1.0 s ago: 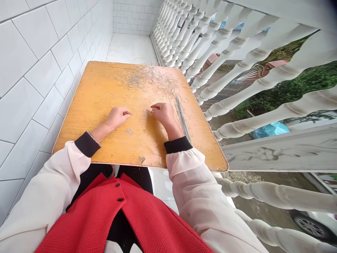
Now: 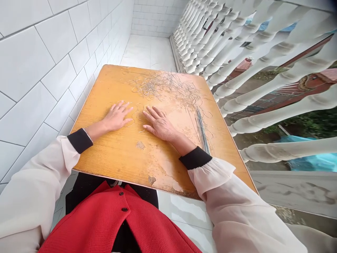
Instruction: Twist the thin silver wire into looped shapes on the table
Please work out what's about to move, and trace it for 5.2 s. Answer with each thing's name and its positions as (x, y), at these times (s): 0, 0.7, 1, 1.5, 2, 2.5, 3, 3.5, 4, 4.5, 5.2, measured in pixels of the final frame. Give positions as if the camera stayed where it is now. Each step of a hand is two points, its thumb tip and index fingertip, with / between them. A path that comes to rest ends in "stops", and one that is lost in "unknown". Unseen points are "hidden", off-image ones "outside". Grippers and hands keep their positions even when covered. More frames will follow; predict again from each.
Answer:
thin silver wire: (139, 113) (139, 113) (139, 113) (139, 113) (139, 113) (139, 113) (157, 114) (160, 115) (160, 116) (162, 114) (158, 111)
left hand: (131, 120)/(132, 108) (127, 121)/(129, 111) (121, 119)/(122, 109) (132, 126)/(135, 120) (131, 128)/(133, 120) (137, 129)/(139, 123) (145, 125)/(145, 128) (153, 129)/(150, 132) (151, 130)/(150, 132) (140, 121)/(144, 122) (149, 106)/(149, 106)
right hand: (142, 126)/(141, 112) (130, 125)/(129, 113) (125, 123)/(126, 111) (141, 117)/(138, 111) (168, 115)/(162, 108) (150, 124)/(149, 113) (154, 119)/(148, 115) (152, 118)/(146, 116) (151, 117)/(146, 114) (160, 117)/(158, 118) (151, 122)/(149, 119)

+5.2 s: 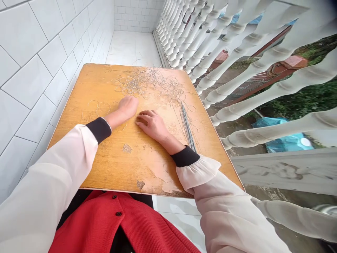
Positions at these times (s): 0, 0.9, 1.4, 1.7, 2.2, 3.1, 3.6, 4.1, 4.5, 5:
thin silver wire: (136, 112) (140, 113) (143, 115) (146, 115) (145, 113) (144, 110) (143, 119) (140, 116) (141, 114) (144, 113)
left hand: (133, 105)/(134, 106) (133, 103)/(135, 103) (136, 103)/(137, 104) (137, 103)/(140, 104) (137, 101)/(141, 104) (138, 97)/(139, 100) (135, 126)/(136, 128) (134, 127)/(136, 130) (139, 109)/(137, 107) (136, 104)/(139, 106)
right hand: (137, 122)/(135, 119) (136, 123)/(134, 122) (144, 108)/(142, 108) (147, 106)/(143, 106) (147, 103)/(143, 103) (149, 109)/(145, 107) (145, 111)/(141, 111) (141, 106)/(136, 104) (145, 102)/(140, 105) (148, 105)/(141, 104)

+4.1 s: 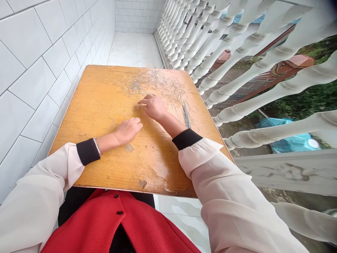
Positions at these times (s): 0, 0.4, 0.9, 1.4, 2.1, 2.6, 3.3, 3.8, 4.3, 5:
left hand: (135, 127)/(137, 131) (140, 110)/(139, 108) (138, 104)/(141, 106) (138, 103)/(141, 105) (137, 101)/(140, 103) (137, 102)/(137, 106) (145, 124)/(144, 124) (142, 132)/(144, 131) (141, 125)/(136, 124) (140, 130)/(139, 132)
right hand: (143, 106)/(137, 105) (147, 102)/(142, 105) (150, 105)/(143, 105) (149, 105)/(143, 103) (148, 105)/(143, 99) (148, 104)/(143, 105) (151, 102)/(144, 100) (152, 101)/(145, 101) (154, 100)/(148, 100) (149, 104)/(143, 104)

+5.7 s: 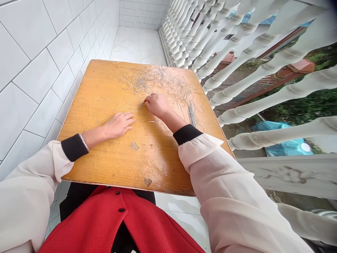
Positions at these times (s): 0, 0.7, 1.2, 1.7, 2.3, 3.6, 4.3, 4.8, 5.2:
thin silver wire: (147, 118) (137, 114) (142, 116) (142, 118) (142, 118) (142, 118) (142, 118) hidden hidden
thin silver wire: hidden hidden hidden hidden hidden hidden (148, 83) (144, 126) (140, 132)
left hand: (131, 127)/(135, 121) (133, 125)/(132, 127) (138, 127)/(137, 132) (136, 133)/(137, 135) (136, 133)/(137, 136) (136, 131)/(136, 134) (133, 100)/(131, 97) (135, 121)/(132, 129) (123, 128)/(120, 134)
right hand: (149, 102)/(144, 103) (141, 101)/(136, 102) (143, 102)/(138, 103) (156, 86)/(150, 87) (143, 80)/(140, 82) unknown

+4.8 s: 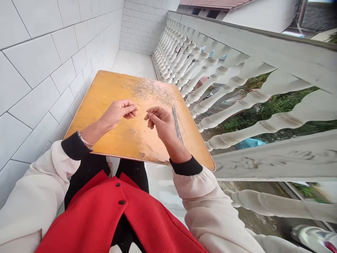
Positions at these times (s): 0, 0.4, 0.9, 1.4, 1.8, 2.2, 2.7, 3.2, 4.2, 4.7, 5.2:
thin silver wire: (142, 111) (139, 117) (141, 123) (141, 123) (138, 126) (132, 120) (127, 115) (126, 107) (134, 127) (133, 124) (134, 121)
left hand: (136, 107)/(134, 112) (128, 112)/(126, 117) (126, 120)/(124, 124) (129, 120)/(126, 122) (130, 122)/(128, 124) (131, 106)/(129, 111) (132, 120)/(132, 121) (136, 122)/(136, 120) (136, 136)/(135, 137) (133, 126)/(132, 127) (131, 123)/(130, 128)
right hand: (147, 112)/(149, 113) (152, 122)/(156, 120) (157, 122)/(158, 123) (159, 122)/(161, 120) (156, 129)/(152, 115) (132, 138)/(126, 133) (132, 137)/(129, 131) (130, 141)/(126, 136) (138, 124)/(130, 118) (137, 125)/(130, 123) (141, 123)/(136, 124)

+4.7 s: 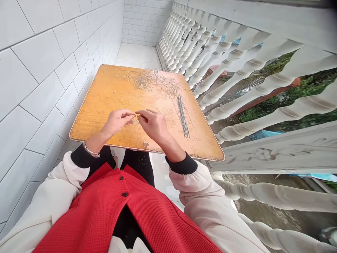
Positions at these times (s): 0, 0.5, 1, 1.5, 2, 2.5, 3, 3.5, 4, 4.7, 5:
thin silver wire: (136, 115) (137, 112) (135, 112) (135, 110) (135, 109) (135, 121) (129, 122) (128, 121) (129, 123) (122, 117) (120, 107)
left hand: (136, 117)/(135, 118) (134, 114)/(133, 119) (132, 115)/(133, 119) (131, 113)/(132, 117) (131, 107)/(130, 111) (138, 121)/(136, 122) (136, 113)/(136, 116) (136, 112)/(135, 112) (136, 117)/(134, 120) (131, 115)/(131, 118) (129, 112)/(130, 114)
right hand: (140, 116)/(134, 115) (144, 114)/(139, 115) (140, 115)/(135, 112) (142, 116)/(136, 112) (135, 118)/(134, 117) (133, 120)/(133, 123) (126, 127)/(126, 130) (126, 129)/(122, 131) (126, 130)/(126, 136) (125, 134)/(121, 138) (125, 131)/(121, 133)

